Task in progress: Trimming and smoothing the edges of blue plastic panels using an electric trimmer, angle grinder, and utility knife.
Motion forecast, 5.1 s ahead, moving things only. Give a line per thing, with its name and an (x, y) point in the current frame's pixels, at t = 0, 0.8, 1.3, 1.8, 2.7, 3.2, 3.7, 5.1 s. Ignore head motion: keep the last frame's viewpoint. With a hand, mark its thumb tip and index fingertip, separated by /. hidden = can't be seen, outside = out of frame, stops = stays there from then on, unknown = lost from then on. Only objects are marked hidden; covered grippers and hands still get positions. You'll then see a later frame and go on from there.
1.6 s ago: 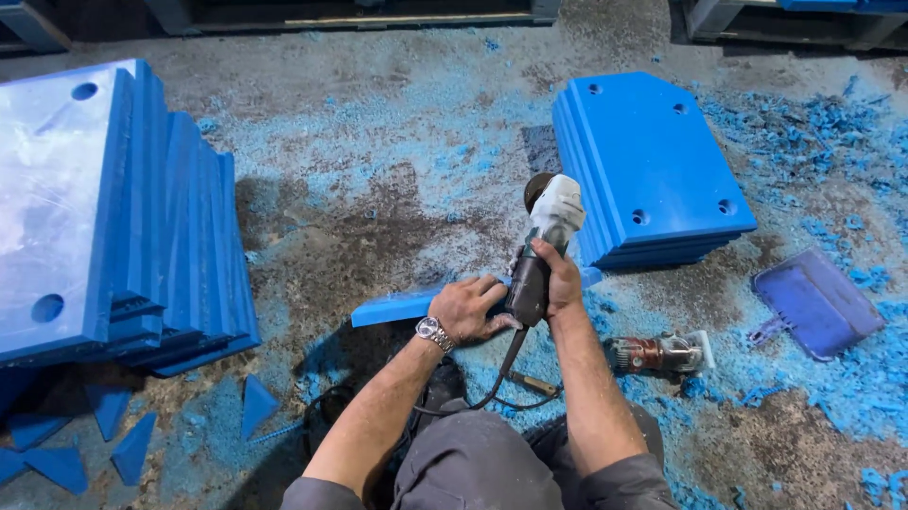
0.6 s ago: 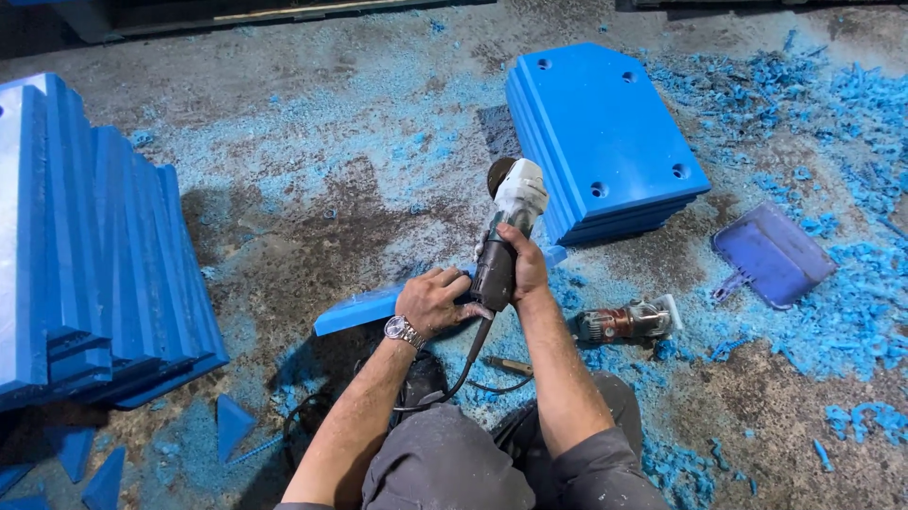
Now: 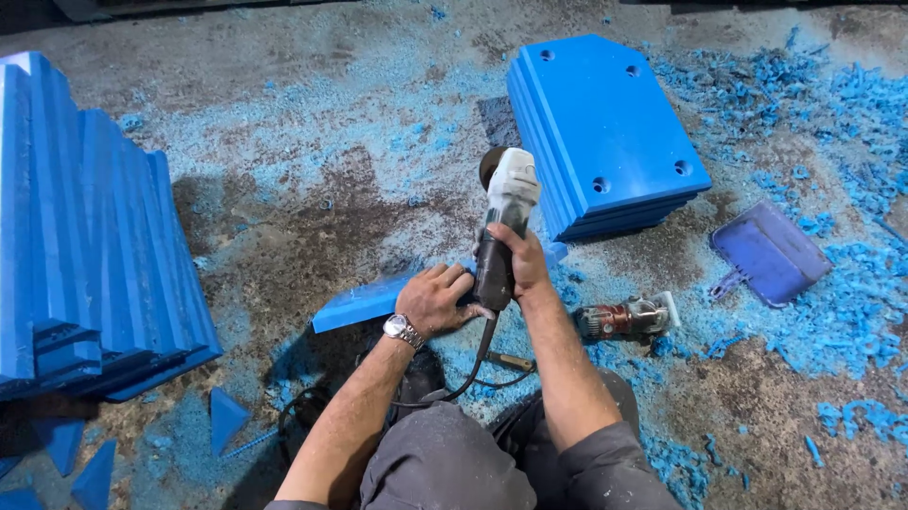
white and green angle grinder: (504, 221) (591, 302) (571, 301) (561, 297) (540, 301) (485, 322) (476, 325) (369, 362)
blue plastic panel with cut corners: (426, 286) (424, 275) (423, 266) (429, 284) (429, 285) (425, 287) (421, 288) (421, 299)
left hand: (487, 312)/(465, 283) (381, 306)/(361, 282) (372, 295)/(361, 270) (374, 323)/(366, 304) (376, 320)/(368, 299) (378, 325)/(368, 297) (359, 323)/(330, 307) (341, 333)/(320, 311)
right hand: (497, 224)/(493, 227) (585, 319)/(579, 299) (564, 317)/(560, 303) (554, 312)/(553, 303) (532, 319)/(533, 307) (481, 348)/(486, 324) (466, 352)/(472, 327) (365, 402)/(374, 355)

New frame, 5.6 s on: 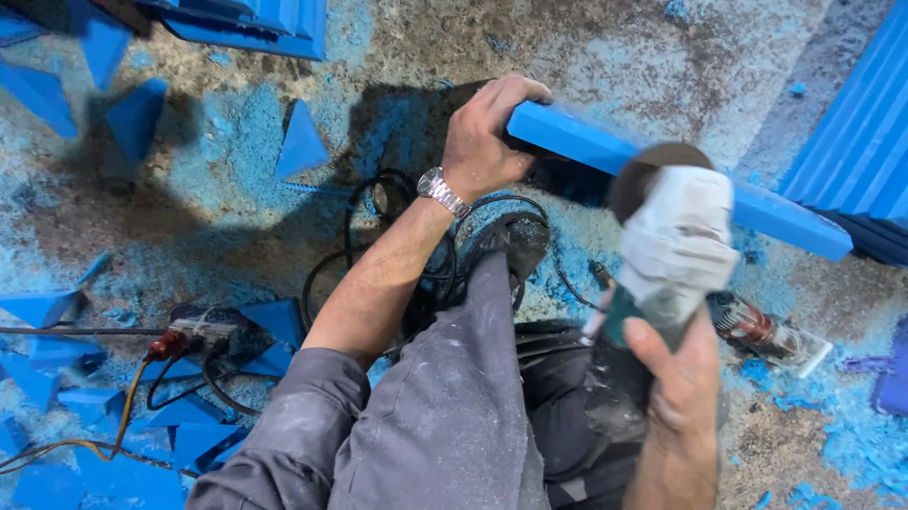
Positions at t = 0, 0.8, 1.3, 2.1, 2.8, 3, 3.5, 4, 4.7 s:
white and green angle grinder: (664, 280) (811, 331) (765, 317) (794, 347) (786, 316) (781, 312) (788, 314) (784, 313) (781, 320)
blue plastic panel with cut corners: (667, 173) (667, 171) (650, 167) (719, 160) (711, 159) (709, 161) (705, 155) stops
left hand: (536, 138)/(541, 98) (532, 139)/(538, 106) (527, 133)/(526, 99) (731, 149)/(754, 137) (704, 204)/(731, 177) stops
right hand: (628, 325)/(642, 266) (816, 351)/(781, 320) (771, 355)/(742, 307) (797, 359)/(763, 328) (792, 325)/(754, 305) (785, 321)/(750, 303) (786, 326)/(758, 298) (787, 321)/(756, 293) (772, 344)/(763, 302)

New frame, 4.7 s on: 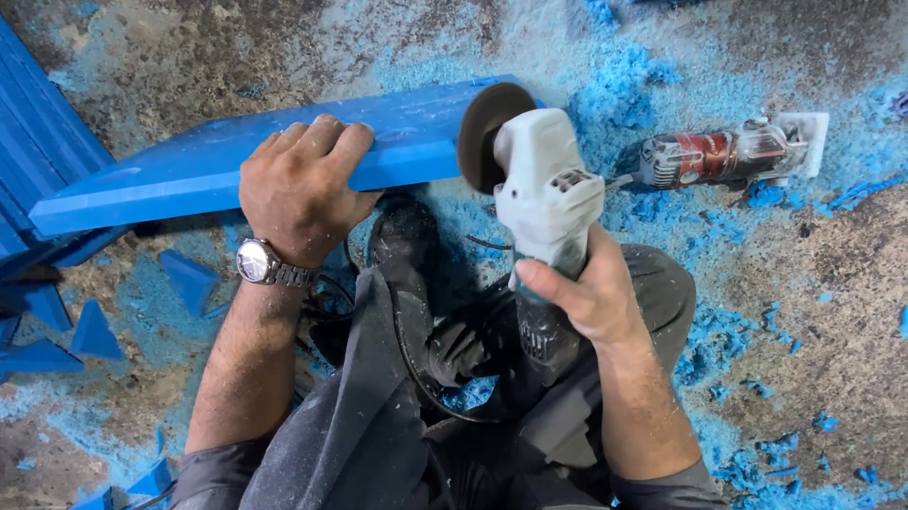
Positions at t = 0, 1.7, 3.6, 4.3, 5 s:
white and green angle grinder: (548, 229) (588, 217) (641, 197) (762, 250) (718, 261)
blue plastic panel with cut corners: (305, 150) (296, 154) hidden (424, 58) (416, 59)
right hand: (529, 269)/(536, 213) (577, 249)/(567, 218) (640, 209)/(622, 186) (678, 290)/(754, 221) (624, 285)/(738, 211)

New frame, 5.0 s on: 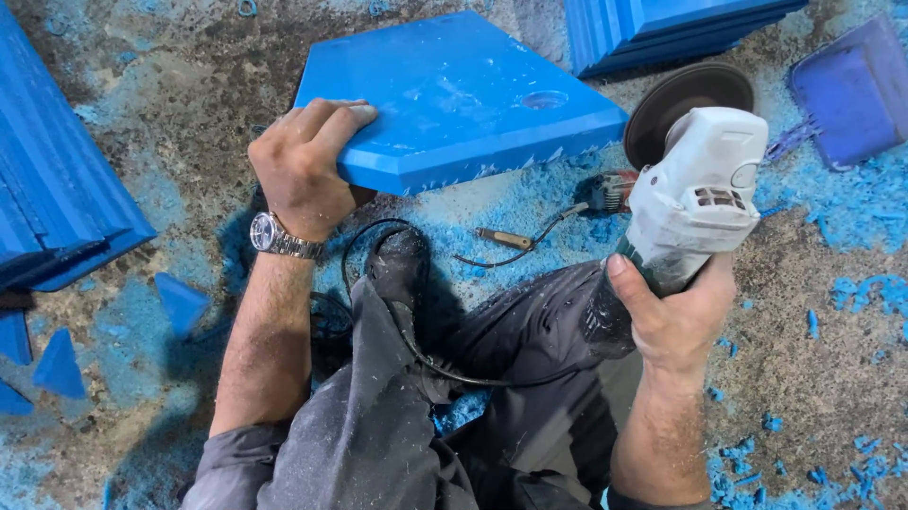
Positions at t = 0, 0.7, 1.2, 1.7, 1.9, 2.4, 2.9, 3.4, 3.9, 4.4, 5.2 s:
white and green angle grinder: (674, 238) (667, 237) (618, 241) (558, 271) (556, 272) (658, 256) (520, 306) (647, 273) (633, 326) (543, 325) (724, 279)
blue plastic panel with cut corners: (447, 102) (448, 99) (429, 106) (436, 110) (433, 110) (437, 111) (438, 112) (428, 127) (442, 143) stops
left hand: (363, 133)/(366, 112) (368, 132)/(367, 112) (364, 131)/(361, 115) (370, 141)/(370, 120) (373, 144)/(372, 123) (376, 142)/(374, 122) (373, 150)/(375, 130) (364, 163)/(374, 142) (392, 195)/(401, 171) (393, 194)/(400, 175) (385, 192)/(394, 168)
right hand: (613, 260)/(680, 206) (595, 265)/(657, 208) (551, 281)/(611, 221) (497, 313)/(548, 246) (499, 314)/(550, 249) (614, 280)/(665, 230) (494, 373)/(528, 288) (613, 313)/(645, 248) (617, 388)/(631, 306) (530, 380)/(550, 298) (717, 302)/(721, 274)

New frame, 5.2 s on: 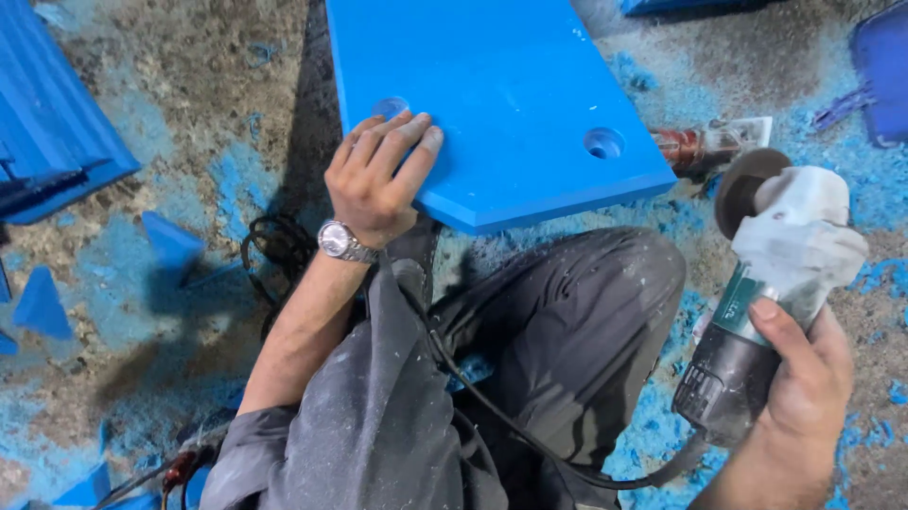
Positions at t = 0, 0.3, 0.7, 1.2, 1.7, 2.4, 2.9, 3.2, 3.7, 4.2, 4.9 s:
white and green angle grinder: (773, 286) (734, 239) (640, 209) (664, 198) (714, 214) (755, 123) (679, 131) (569, 153) (582, 156) (570, 172) (465, 229)
blue plastic panel with cut corners: (485, 96) (602, 26) (482, 15) outside (432, 70) (434, 102) (432, 104) (437, 101) (443, 108) (425, 115) (377, 150)
left hand: (420, 151)/(434, 125) (461, 46)/outside outside outside (226, 115)/(192, 79) (281, 156)/(237, 129) (288, 155)/(243, 127) (293, 156)/(247, 125) (301, 167)/(259, 135) (290, 172)/(250, 136) (277, 198)/(240, 162)
right hand: (762, 310)/(768, 279) (748, 259)/(715, 230) (655, 219)/(627, 196) (669, 215)/(644, 183) (697, 243)/(696, 191) (707, 144)/(756, 97) (627, 173)/(683, 107) (536, 211)/(596, 134) (540, 210)/(601, 131) (520, 220)/(569, 141) (425, 286)/(475, 201)

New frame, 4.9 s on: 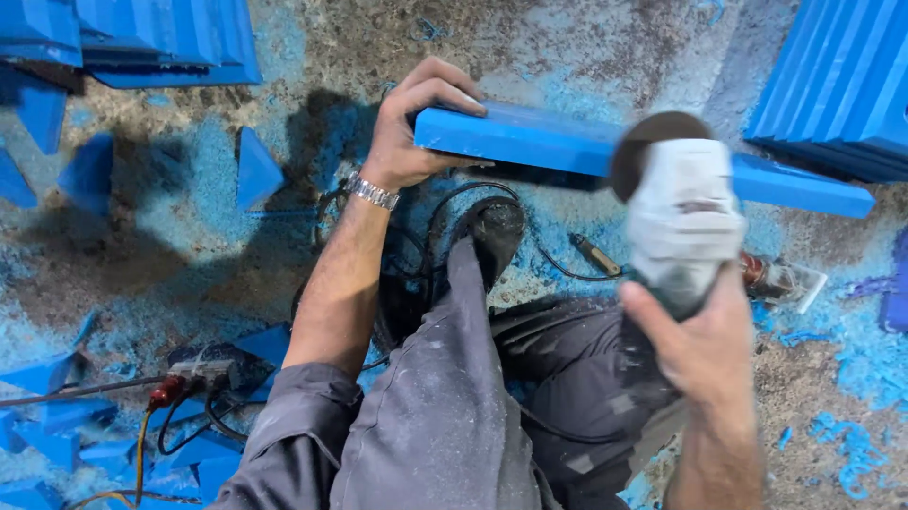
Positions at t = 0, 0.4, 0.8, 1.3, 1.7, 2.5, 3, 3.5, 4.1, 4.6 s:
white and green angle grinder: (678, 252) (529, 235) (596, 249) (634, 262) (522, 241) (507, 222) (532, 250) (657, 285) (651, 297) outside
blue plastic panel with cut corners: (617, 153) (635, 169) (642, 171) (619, 160) (628, 161) (634, 163) (628, 160) (621, 157) (619, 172) (600, 184)
left hand: (478, 158)/(471, 112) (474, 149)/(468, 121) (465, 148)/(463, 131) (474, 147)/(465, 125) (477, 140)/(467, 122) (479, 142)/(473, 109) (481, 151)/(471, 128) (473, 155)/(469, 134) (451, 171)/(440, 141) (432, 168)/(420, 165)
right hand: (621, 291)/(683, 230) (503, 288)/(558, 214) (545, 300)/(612, 227) (578, 312)/(645, 248) (498, 296)/(552, 229) (490, 289)/(544, 219) (509, 316)/(546, 229) (630, 337)/(650, 277) (626, 354)/(652, 286) outside

